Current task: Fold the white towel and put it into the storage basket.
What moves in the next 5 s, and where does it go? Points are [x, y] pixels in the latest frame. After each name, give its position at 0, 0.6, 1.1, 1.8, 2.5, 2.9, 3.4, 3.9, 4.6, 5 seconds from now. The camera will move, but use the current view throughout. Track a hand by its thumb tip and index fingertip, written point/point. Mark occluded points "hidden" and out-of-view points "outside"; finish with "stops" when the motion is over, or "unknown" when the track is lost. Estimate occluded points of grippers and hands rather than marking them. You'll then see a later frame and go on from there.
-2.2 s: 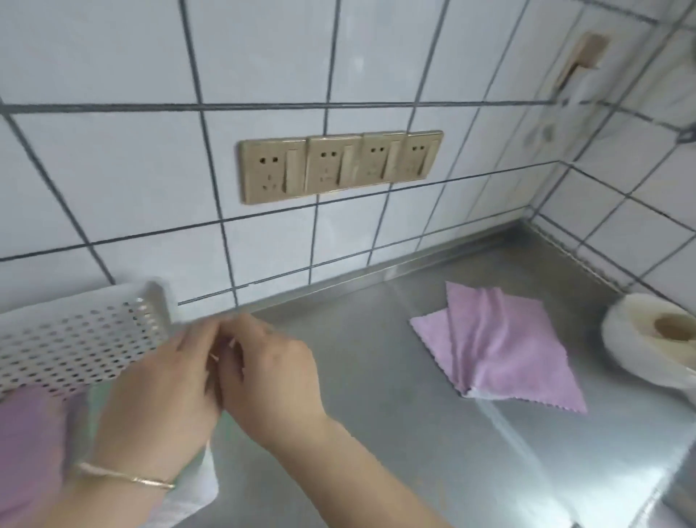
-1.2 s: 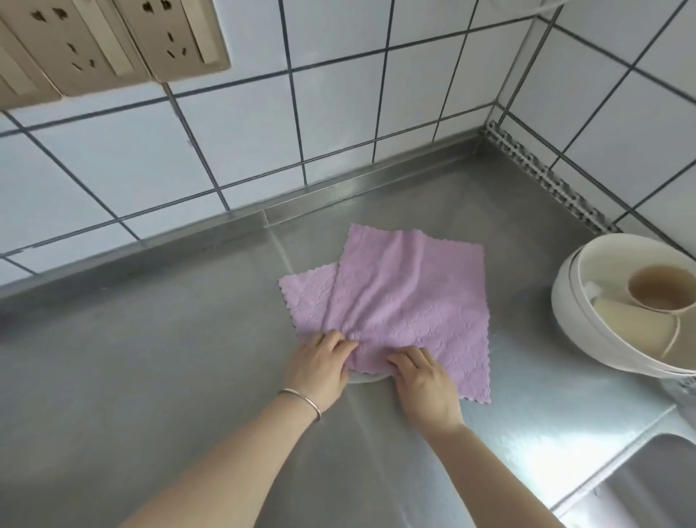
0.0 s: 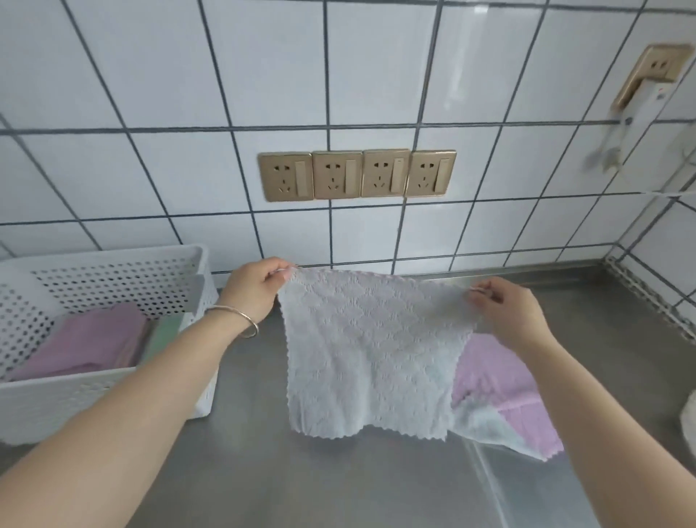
purple and white two-sided towel: [372, 351] [315, 434] [318, 433] [315, 432] [314, 430] [315, 431] [311, 461] [316, 488] [320, 456] [319, 457]
left hand: [288, 269]/[298, 271] [234, 518]/outside [239, 390]/[242, 395] [230, 379]/[231, 381] outside/[307, 511] outside/[286, 519] [230, 502]/[227, 518] [237, 473]/[229, 488] [250, 418]/[246, 425] [253, 415]/[247, 421]
right hand: [468, 290]/[467, 289] outside/[396, 504] [385, 369]/[385, 367] [382, 368]/[386, 369] outside/[339, 505] [381, 506]/[363, 495] [404, 488]/[397, 493] [395, 472]/[396, 482] [391, 418]/[392, 430] [385, 411]/[391, 419]

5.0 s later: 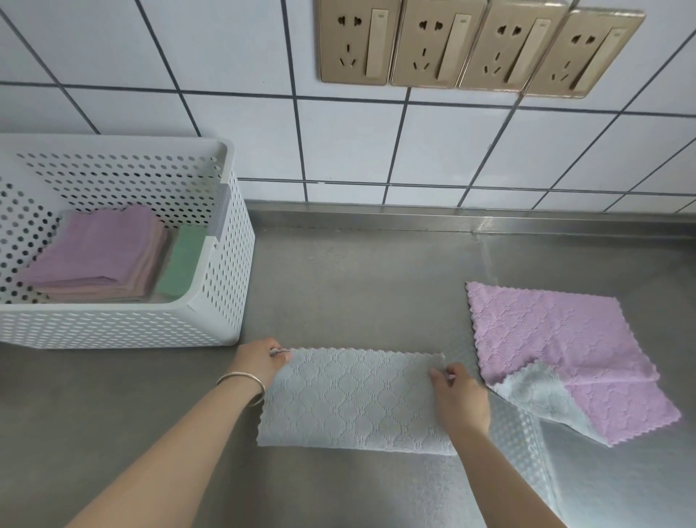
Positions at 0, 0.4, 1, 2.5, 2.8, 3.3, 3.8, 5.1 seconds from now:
purple and white two-sided towel: [357, 401] [365, 398] [345, 398] [312, 395] [310, 397] [323, 407] [53, 233] [199, 254]
left hand: [287, 349]/[281, 352] [358, 423]/[353, 384] [384, 401]/[374, 360] [266, 379]/[278, 362] [277, 389]/[262, 377] [281, 399]/[270, 411] outside [189, 265]/[195, 233]
right hand: [436, 368]/[440, 376] [444, 389]/[454, 397] [422, 432]/[427, 416] [336, 447]/[317, 400] [333, 430]/[330, 394] [348, 398]/[342, 410] [142, 209]/[139, 231] [215, 255]/[229, 239]

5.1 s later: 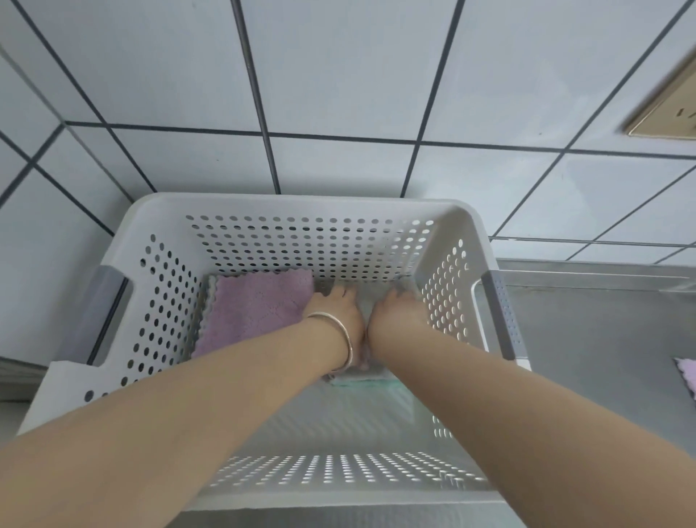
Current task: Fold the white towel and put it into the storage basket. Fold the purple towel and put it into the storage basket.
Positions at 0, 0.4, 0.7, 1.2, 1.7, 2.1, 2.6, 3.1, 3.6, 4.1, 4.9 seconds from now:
purple and white two-sided towel: [365, 327] [383, 348] stops
purple and white two-sided towel: [688, 376] [688, 376] [688, 376] [688, 376] outside outside outside [562, 477] [576, 470] [596, 490] outside
left hand: [365, 346]/[358, 299] [378, 310]/[367, 305] outside outside outside outside [685, 431]/[691, 430] [473, 359]/[461, 339] outside/[548, 483] outside outside
right hand: [380, 326]/[385, 303] [383, 303]/[378, 287] [662, 370]/[648, 368] outside outside outside outside [644, 382]/[666, 400] outside/[611, 503] outside outside

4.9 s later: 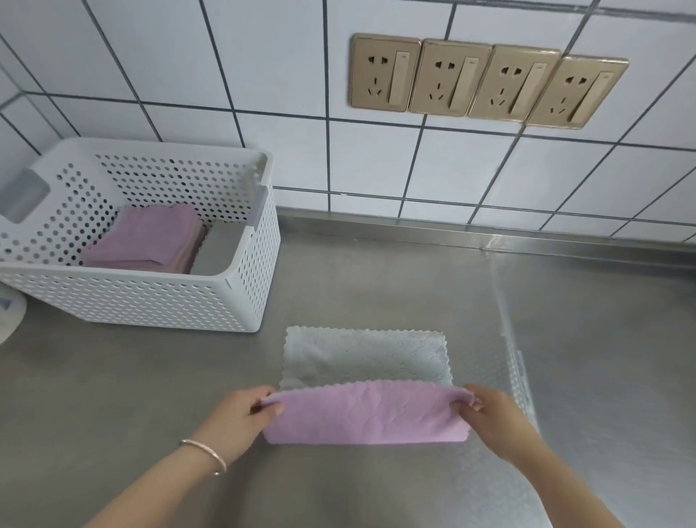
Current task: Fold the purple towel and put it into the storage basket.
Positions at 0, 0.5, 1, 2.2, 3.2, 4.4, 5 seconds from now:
purple and white two-sided towel: [368, 397] [365, 374] [363, 373] [356, 363] [322, 369] [315, 367] [323, 387]
left hand: [279, 406]/[265, 421] [289, 337]/[287, 350] [295, 331]/[288, 333] [388, 350]/[384, 342] [293, 354]/[293, 355] [299, 364]/[286, 356] [289, 381]/[283, 399]
right hand: [459, 406]/[457, 415] [438, 349]/[441, 358] [432, 347]/[440, 350] [425, 375]/[425, 370] [358, 414]/[351, 355] [317, 385]/[335, 356] [353, 387]/[356, 395]

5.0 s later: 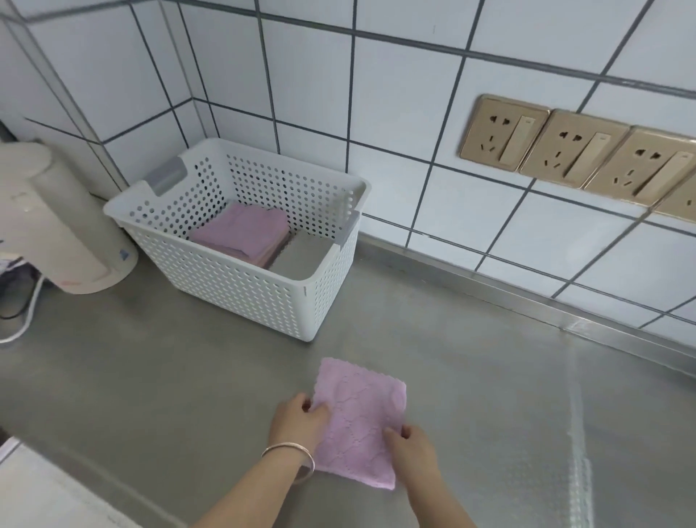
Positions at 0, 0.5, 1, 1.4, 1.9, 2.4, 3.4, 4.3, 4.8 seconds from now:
purple and white two-sided towel: [357, 421] [216, 151] [293, 235] [301, 253] [302, 256] [295, 256] [302, 261] [290, 257] [291, 240]
left hand: [327, 403]/[317, 419] [177, 125]/[172, 112] [277, 221]/[292, 228] [284, 242]/[301, 243] [277, 258]/[283, 229] [241, 273]/[276, 260] [236, 271]/[268, 230] [272, 270]/[292, 241] [217, 250]/[244, 220]
right hand: [387, 432]/[389, 442] [309, 182]/[313, 174] [329, 232]/[334, 232] [331, 255]/[341, 255] [310, 257]/[350, 243] [315, 244]/[322, 247] [318, 255]/[332, 263] [303, 285]/[319, 238] [232, 252]/[258, 218]

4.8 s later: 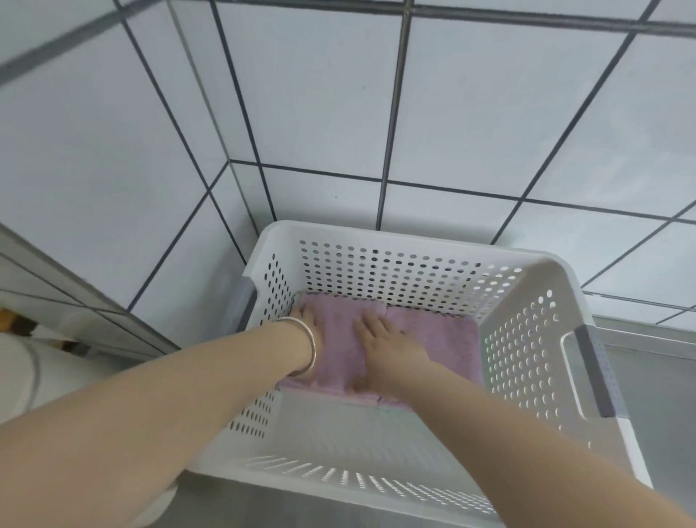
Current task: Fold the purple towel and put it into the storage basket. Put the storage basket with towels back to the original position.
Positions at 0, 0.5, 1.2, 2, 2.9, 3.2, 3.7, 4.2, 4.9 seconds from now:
purple and white two-sided towel: [433, 348] [433, 348] [446, 387] outside hidden hidden hidden hidden hidden
white perforated storage basket: [397, 376] [397, 376] [387, 378] outside hidden hidden hidden hidden hidden
left hand: [312, 376]/[326, 313] [316, 385]/[323, 317] [240, 363]/[252, 329] outside unknown
right hand: [344, 382]/[353, 312] [350, 381]/[350, 323] [578, 428]/[577, 396] unknown

